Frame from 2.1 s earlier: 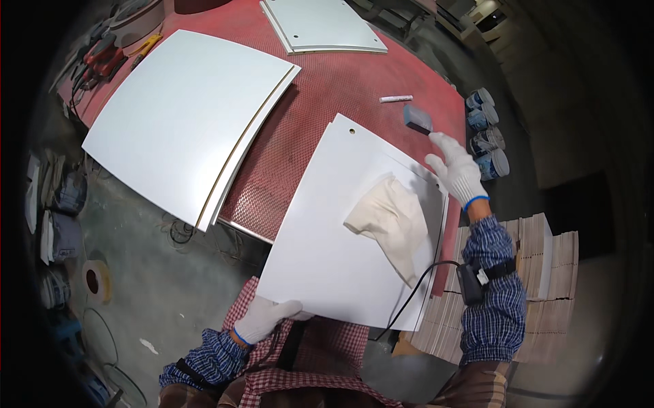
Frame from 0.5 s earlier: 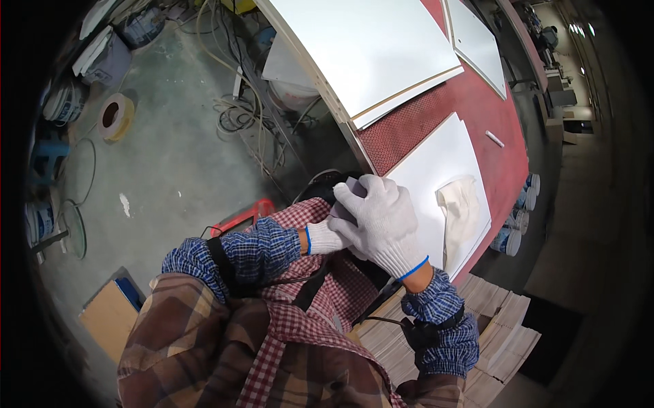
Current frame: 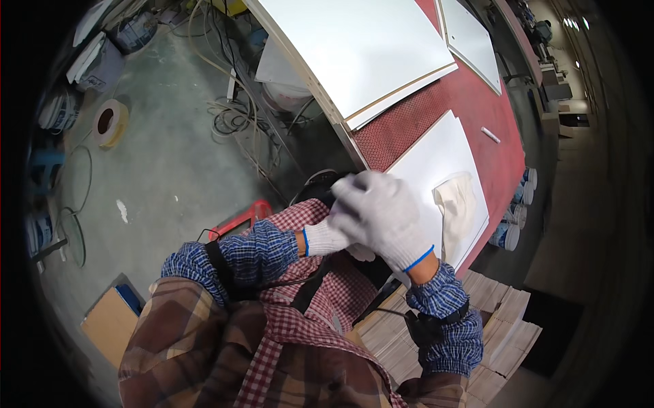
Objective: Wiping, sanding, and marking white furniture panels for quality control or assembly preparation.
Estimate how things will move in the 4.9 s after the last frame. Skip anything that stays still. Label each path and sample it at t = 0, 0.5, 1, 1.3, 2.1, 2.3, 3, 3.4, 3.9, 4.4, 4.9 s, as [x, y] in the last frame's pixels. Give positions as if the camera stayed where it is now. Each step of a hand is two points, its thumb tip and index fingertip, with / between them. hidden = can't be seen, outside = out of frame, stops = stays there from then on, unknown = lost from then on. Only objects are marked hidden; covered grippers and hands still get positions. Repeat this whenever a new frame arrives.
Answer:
gray-purple sanding block: [349, 188] [471, 247] [506, 205] [497, 183] [493, 186] [493, 186] [493, 186] [493, 186] [493, 186] [498, 168] [465, 128]
cream wiping cloth: [456, 209] [456, 209] [456, 209] [456, 209] [377, 185] [424, 140] [445, 191] stops
white furniture panel: [427, 196] [420, 203] [424, 202] [429, 202] [428, 203] [423, 204] [425, 213] [449, 203] [434, 203] [436, 203] [425, 203]
left hand: [368, 231]/[371, 216] [291, 158]/[307, 169] [327, 198]/[334, 216] [354, 225]/[355, 230] [350, 238]/[353, 233] [358, 238]/[359, 234] [333, 245]/[335, 245] [411, 203]/[422, 171] [416, 201]/[431, 169] [419, 192]/[430, 159] [419, 196]/[429, 161]
right hand: [346, 211]/[351, 183] [501, 239]/[481, 223] [500, 200]/[510, 203] [493, 187]/[505, 183] [350, 195]/[339, 179] [414, 129]/[413, 121] [463, 174]/[468, 166] [449, 152]/[450, 145] [455, 143]/[457, 132] [482, 174]/[496, 161] [456, 139]/[458, 121]

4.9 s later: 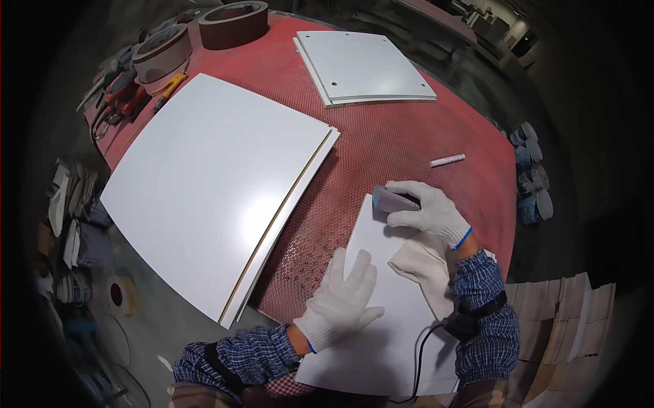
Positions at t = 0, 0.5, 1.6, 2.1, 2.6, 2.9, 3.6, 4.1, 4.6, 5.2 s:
gray-purple sanding block: [393, 201] [393, 199] [391, 198] [376, 181] [477, 211] stops
cream wiping cloth: [425, 268] [425, 268] [425, 268] [425, 268] [425, 268] [407, 264] [446, 256] [462, 289] [340, 361] [468, 393]
left hand: [377, 310]/[370, 268] [380, 310]/[372, 267] [382, 311]/[375, 269] [381, 312]/[375, 271] [373, 309]/[370, 270] [315, 354]/[293, 330] [298, 350]/[294, 358] [303, 344]/[318, 349] [257, 322]/[314, 336] [257, 334]/[314, 351]
right hand: [389, 221]/[389, 187] [392, 215]/[392, 189] [382, 214]/[385, 186] [379, 194]/[384, 166] [444, 241]/[461, 207] [393, 272]/[401, 241] [449, 252]/[450, 237] [457, 289]/[469, 271] [322, 387]/[316, 381] [482, 391]/[493, 377]

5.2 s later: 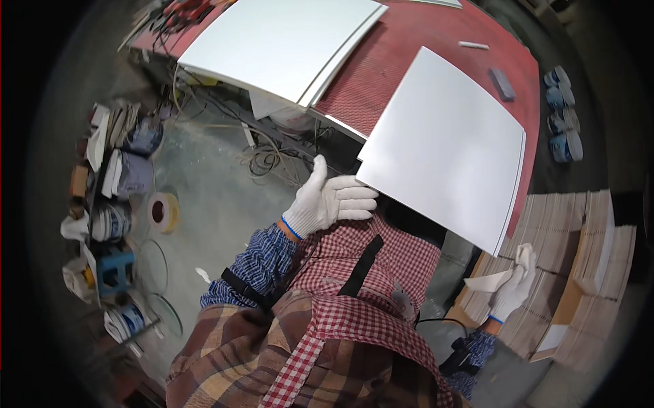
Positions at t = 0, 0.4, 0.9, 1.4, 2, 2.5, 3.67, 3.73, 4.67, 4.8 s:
cream wiping cloth: [508, 271] [477, 200] [380, 177] [457, 209] [494, 231] [510, 140] [483, 89] stops
white paint marker: [473, 45] [473, 45] [473, 45] [473, 45] [473, 45] [473, 45] [504, 62] [508, 81] [472, 229] [452, 228]
white furniture panel: [448, 151] [446, 141] [464, 140] [448, 143] [431, 158] [429, 154] [412, 126] [412, 129] [416, 125] [416, 125]
left hand: [315, 156]/[367, 180] [382, 196]/[400, 194] [397, 208]/[404, 207] [390, 197]/[399, 199] [339, 194]/[344, 201] [337, 197]/[342, 195] [353, 188]/[359, 196] [358, 184]/[365, 205] [382, 242]/[388, 229] [379, 247]/[381, 241]
right hand: [522, 265]/[531, 253] [482, 211]/[483, 186] [401, 198]/[368, 180] [451, 228]/[452, 203] [488, 242]/[483, 223] [505, 138]/[498, 121] [512, 76]/[509, 59] [519, 93]/[516, 73] [480, 215]/[474, 203] [460, 218]/[451, 206]

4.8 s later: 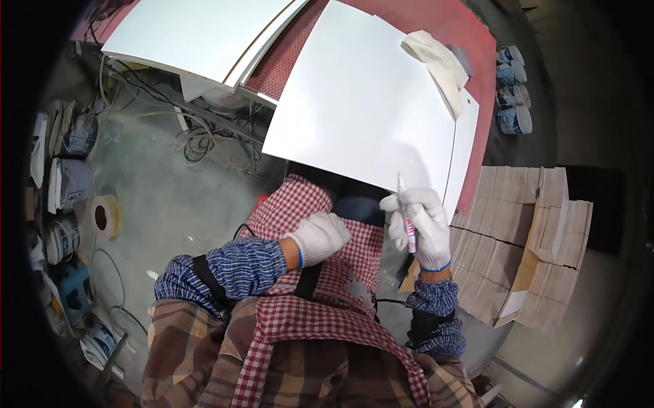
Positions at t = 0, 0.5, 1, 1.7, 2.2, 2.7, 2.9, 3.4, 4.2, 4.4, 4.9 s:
white paint marker: [407, 213] [378, 152] [308, 100] [258, 98] [250, 101] [258, 94] [255, 104] [256, 103] [264, 92] [256, 100] [257, 102]
left hand: [328, 232]/[329, 225] [338, 235]/[338, 232] [344, 232]/[341, 230] [304, 152]/[314, 173] [301, 152]/[309, 171] [304, 151]/[313, 171] [304, 150]/[315, 169] [306, 150]/[316, 162] [304, 152]/[314, 171] stops
right hand: [415, 202]/[405, 190] [361, 161]/[357, 122] [288, 107]/[287, 116] [244, 122]/[260, 126] [239, 126]/[258, 129] [244, 119]/[258, 123] [248, 130]/[263, 131] [247, 131]/[260, 129] [248, 120]/[259, 125] [247, 121]/[259, 125] [247, 128]/[262, 129]

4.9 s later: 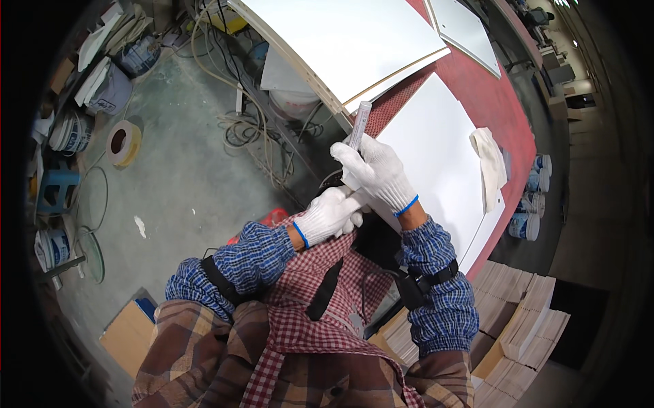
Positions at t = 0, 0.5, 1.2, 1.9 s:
white paint marker: [357, 134] [362, 133] [413, 180] [396, 181]
white furniture panel: [430, 163] [431, 163] [415, 166] [414, 163]
left hand: [366, 193]/[363, 208] [366, 192]/[362, 210] [382, 196]/[374, 213] [379, 216]/[379, 208]
right hand: [337, 150]/[343, 157] [341, 147]/[344, 153] [383, 174]/[386, 168] [364, 180]/[368, 173]

